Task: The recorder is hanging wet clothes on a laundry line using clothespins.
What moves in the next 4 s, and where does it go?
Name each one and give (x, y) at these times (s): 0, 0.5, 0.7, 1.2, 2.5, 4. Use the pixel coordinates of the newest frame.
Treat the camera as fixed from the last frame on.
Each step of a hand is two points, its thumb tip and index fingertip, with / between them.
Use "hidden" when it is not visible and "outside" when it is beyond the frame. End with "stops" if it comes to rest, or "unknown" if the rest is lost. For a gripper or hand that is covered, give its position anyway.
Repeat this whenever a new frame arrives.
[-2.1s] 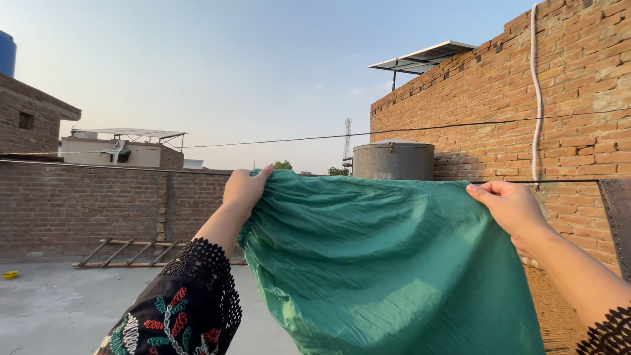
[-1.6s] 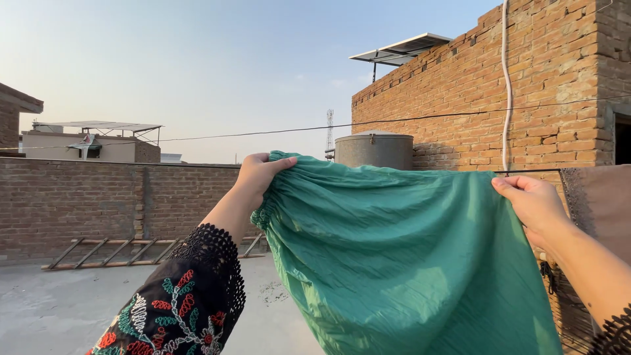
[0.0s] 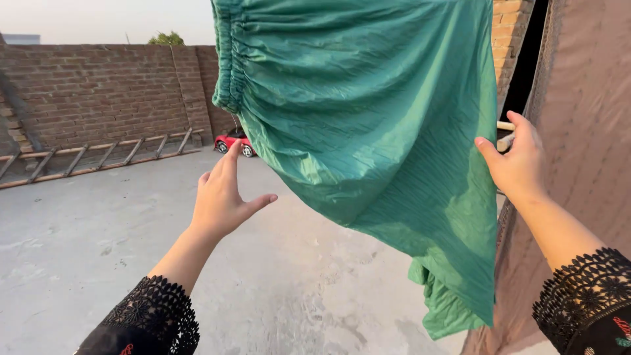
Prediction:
left hand: (273, 196)/(236, 139) (362, 341)/(361, 285) outside/(400, 342) outside outside outside
right hand: (476, 140)/(506, 114) (513, 342)/(541, 295) outside outside unknown

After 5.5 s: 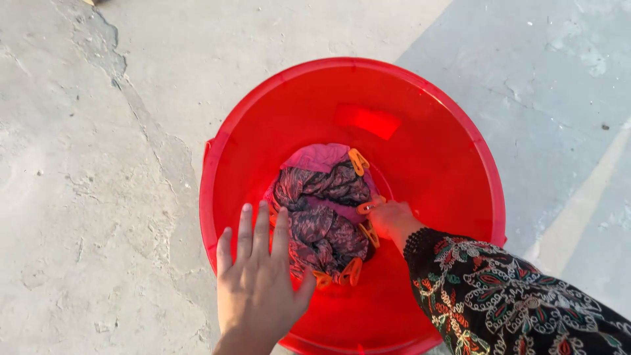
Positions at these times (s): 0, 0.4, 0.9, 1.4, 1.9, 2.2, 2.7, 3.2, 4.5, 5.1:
orange clothespin: (352, 270) (352, 270) (352, 270) (352, 270) (325, 262) (410, 191) hidden hidden hidden hidden
orange clothespin: (370, 206) (363, 201) (343, 202) (359, 206) (359, 206) (359, 206) (359, 206) (359, 206) hidden hidden
left hand: (305, 267)/(279, 202) (306, 264)/(279, 206) (309, 261)/(283, 203) (314, 262)/(288, 206) (315, 263)/(286, 203) (327, 277)/(298, 189) unknown
right hand: (376, 220)/(368, 215) (377, 223)/(368, 215) (354, 212)/(359, 203) (359, 241)/(350, 230) (325, 256)/(327, 240) (356, 191)/(361, 163) unknown

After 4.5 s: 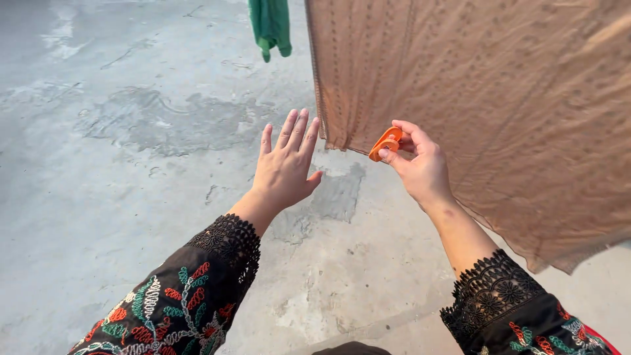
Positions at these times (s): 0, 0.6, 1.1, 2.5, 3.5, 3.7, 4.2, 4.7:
green trousers: (270, 25) (270, 25) (270, 25) (270, 25) outside outside outside outside
orange clothespin: (385, 144) (280, 99) (233, 54) outside outside outside outside outside
left hand: (318, 173)/(313, 118) (218, 139)/(195, 84) (180, 97)/(154, 46) outside outside outside outside outside
right hand: (380, 150)/(392, 122) (283, 104)/(287, 82) (234, 57)/(241, 41) outside outside outside outside outside

